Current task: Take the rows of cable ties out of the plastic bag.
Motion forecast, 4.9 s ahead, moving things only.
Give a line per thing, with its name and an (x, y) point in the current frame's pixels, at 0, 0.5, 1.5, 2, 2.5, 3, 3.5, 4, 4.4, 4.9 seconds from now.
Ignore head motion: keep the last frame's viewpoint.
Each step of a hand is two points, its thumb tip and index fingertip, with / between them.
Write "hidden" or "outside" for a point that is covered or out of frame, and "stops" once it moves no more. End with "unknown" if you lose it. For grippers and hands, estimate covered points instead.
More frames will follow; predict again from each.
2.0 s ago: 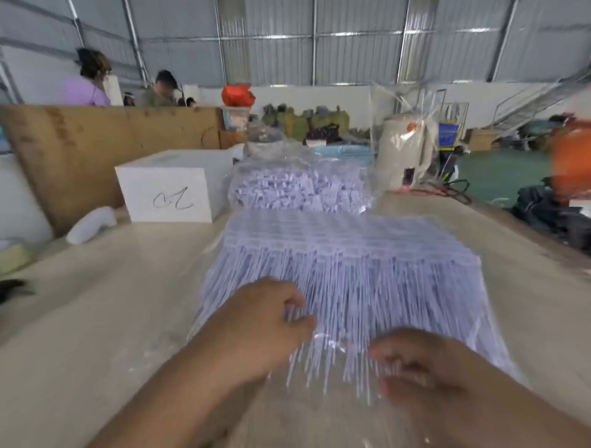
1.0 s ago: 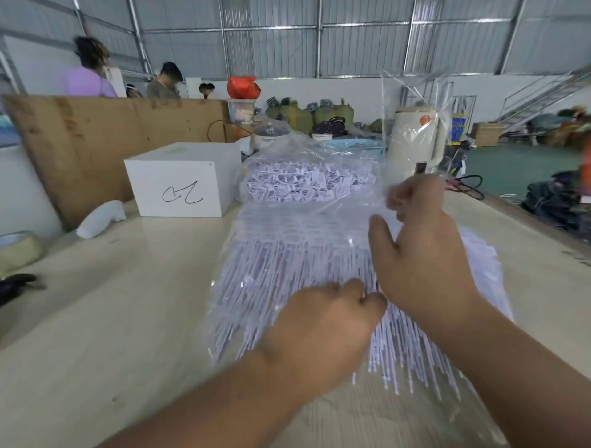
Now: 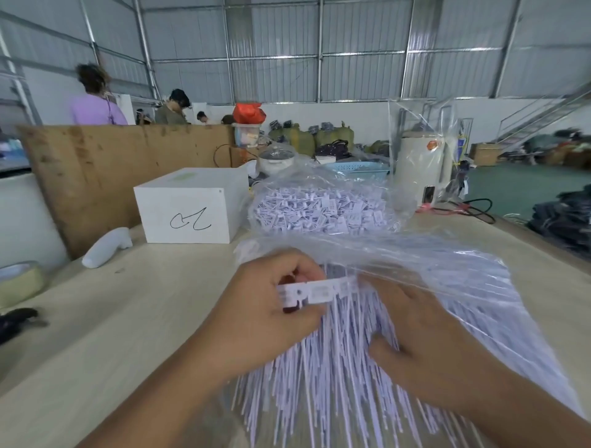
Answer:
row of white cable ties: (319, 292) (338, 286) (361, 291) (346, 313) (337, 273) (354, 286) (330, 250) (317, 259) (308, 200) (223, 231)
left hand: (324, 307)/(328, 292) (309, 290)/(306, 295) (375, 322)/(367, 280) (331, 301)/(335, 294) (282, 274)/(308, 260) (339, 281)/(358, 266) (257, 268)/(259, 277) (245, 264)/(253, 264) (253, 239)/(255, 242) (336, 285)/(333, 286)
right hand: (364, 331)/(348, 267) (374, 297)/(371, 272) (360, 298)/(353, 288) (355, 337)/(322, 291) (379, 302)/(379, 298) (365, 321)/(355, 268) (413, 258)/(401, 246) (383, 292)/(377, 257) (411, 297)/(400, 279) (422, 253)/(397, 268)

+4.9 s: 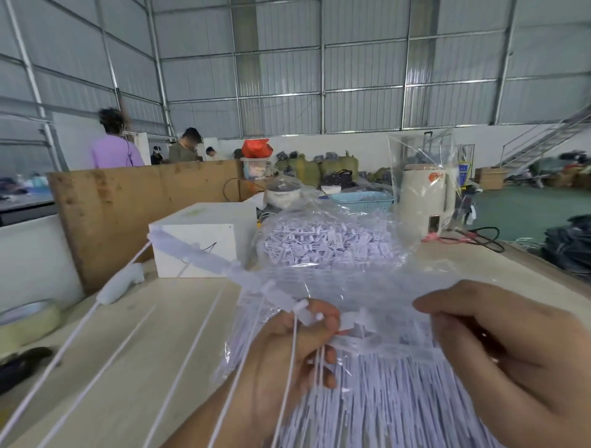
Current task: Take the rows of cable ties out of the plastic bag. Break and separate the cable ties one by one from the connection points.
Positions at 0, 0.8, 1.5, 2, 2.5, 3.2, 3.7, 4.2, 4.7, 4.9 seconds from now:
row of white cable ties: (235, 275) (342, 289) (329, 310) (360, 328) (329, 306) (353, 355) (374, 326) (383, 355) (400, 384) (385, 366)
bunch of separated white cable ties: hidden hidden hidden hidden hidden hidden hidden (331, 356) (354, 384) (338, 367)
left hand: (343, 326)/(340, 328) (215, 258)/(270, 269) (266, 291)/(275, 290) (315, 325)/(317, 326) (308, 307)/(317, 312) (355, 392)/(319, 386) (355, 336)/(304, 366) (360, 350)/(358, 354) (387, 405)/(377, 402) (380, 390)/(351, 384)
right hand: (423, 298)/(400, 313) (426, 301)/(428, 308) (389, 371)/(372, 301) (436, 364)/(411, 293) unknown

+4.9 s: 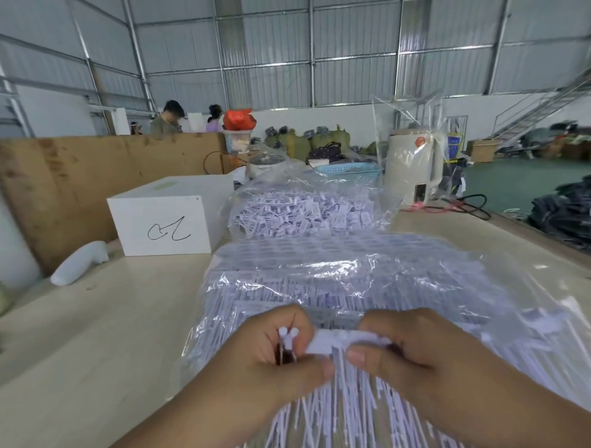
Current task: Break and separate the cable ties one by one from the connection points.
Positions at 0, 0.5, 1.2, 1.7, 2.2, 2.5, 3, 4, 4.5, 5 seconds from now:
row of white cable ties: (344, 340) (360, 317) (351, 344) (333, 308) (366, 342) (347, 337) (407, 249) (340, 356) (374, 276) (354, 355)
bunch of separated white cable ties: (288, 344) (285, 330) (293, 348) (274, 321) (306, 350) (292, 345) (269, 317) (286, 347) (268, 312) (297, 370)
left hand: (336, 367)/(299, 362) (324, 348)/(304, 346) (335, 370)/(328, 360) (322, 312)/(307, 325) (335, 366)/(361, 347) (330, 362)/(332, 353) (315, 314)/(305, 309) (327, 361)/(317, 365) (323, 323)/(299, 320) (323, 390)/(357, 353)
right hand: (341, 344)/(361, 353) (356, 316)/(382, 345) (337, 361)/(355, 365) (331, 312)/(352, 340) (331, 366)/(317, 286) (332, 358)/(329, 335) (398, 255)/(414, 293) (330, 356)/(363, 372) (370, 273)/(385, 308) (319, 386)/(344, 349)

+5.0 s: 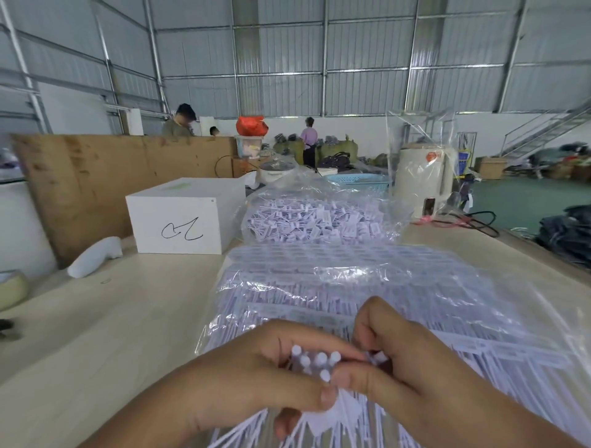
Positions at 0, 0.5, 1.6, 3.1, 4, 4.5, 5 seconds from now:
row of white cable ties: (371, 358) (367, 325) (367, 334) (352, 302) (352, 320) (361, 348) (352, 310)
bunch of separated white cable ties: (314, 369) (312, 334) (311, 338) (276, 298) (259, 289) (309, 350) (303, 319)
left hand: (340, 390)/(373, 357) (343, 334)/(342, 347) (340, 359)/(347, 349) (305, 284)/(303, 287) (284, 287)/(282, 287) (335, 365)/(354, 340) (340, 339)/(337, 322)
right hand: (340, 384)/(361, 352) (349, 331)/(371, 341) (345, 336)/(365, 345) (344, 316)/(347, 325) (335, 329)/(340, 327) (327, 355)/(319, 294) (346, 308)/(369, 332)

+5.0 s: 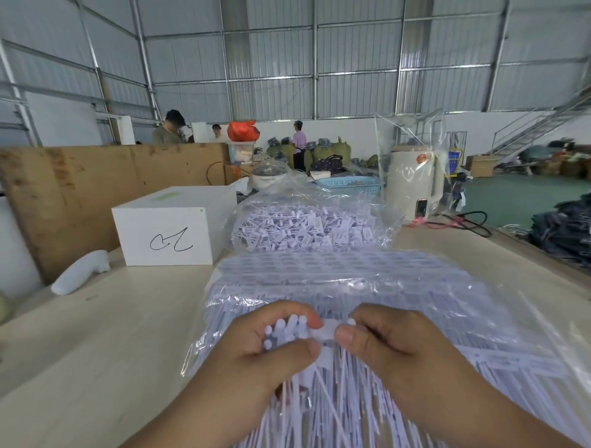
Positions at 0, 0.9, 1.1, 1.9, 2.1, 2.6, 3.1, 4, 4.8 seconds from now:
row of white cable ties: (340, 328) (367, 380) (365, 385) (350, 332) (338, 332) (393, 290) hidden hidden hidden
bunch of separated white cable ties: (289, 340) (309, 383) (305, 394) (298, 343) (288, 342) (284, 332) (284, 345) (214, 314) (226, 312)
left hand: (327, 360)/(324, 341) (339, 402)/(355, 381) (349, 412)/(364, 391) (337, 350)/(335, 334) (343, 346)/(331, 330) (326, 327)/(319, 319) (342, 353)/(330, 331) (262, 319)/(258, 262) (271, 305)/(264, 254)
right hand: (333, 326)/(358, 349) (322, 433)/(308, 329) (314, 435)/(305, 333) (327, 334)/(346, 352) (327, 327)/(324, 341) (368, 286)/(375, 291) (321, 337)/(316, 305) (228, 378)/(229, 315) (221, 383)/(203, 388)

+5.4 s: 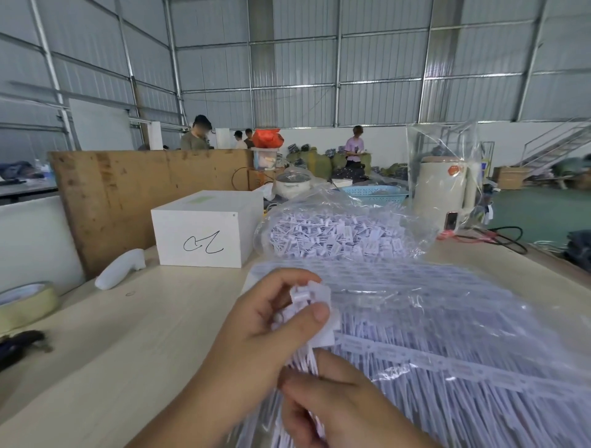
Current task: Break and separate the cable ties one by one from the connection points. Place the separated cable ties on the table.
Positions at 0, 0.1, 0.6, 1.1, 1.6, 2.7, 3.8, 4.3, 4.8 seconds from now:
clear plastic bag of cable tie rows: (406, 342) (406, 342) (406, 342) (406, 342) (406, 342) (389, 317) (361, 326) stops
bunch of separated white cable ties: (307, 333) (317, 323) (260, 310) (197, 351) (200, 385) (172, 340) stops
row of white cable ties: hidden hidden hidden hidden hidden (316, 344) (331, 297) (364, 271) (396, 246)
left hand: (328, 318)/(323, 280) (324, 310)/(300, 257) (271, 287)/(262, 261) (209, 321)/(181, 284) (229, 313)/(200, 276) (293, 299)/(297, 300) (334, 311)/(341, 294) unknown
right hand: (275, 369)/(265, 388) (282, 350)/(282, 367) (255, 397)/(250, 406) (309, 354)/(314, 351) (321, 383)/(329, 347) (335, 371)/(324, 335) (345, 310)/(342, 332) unknown

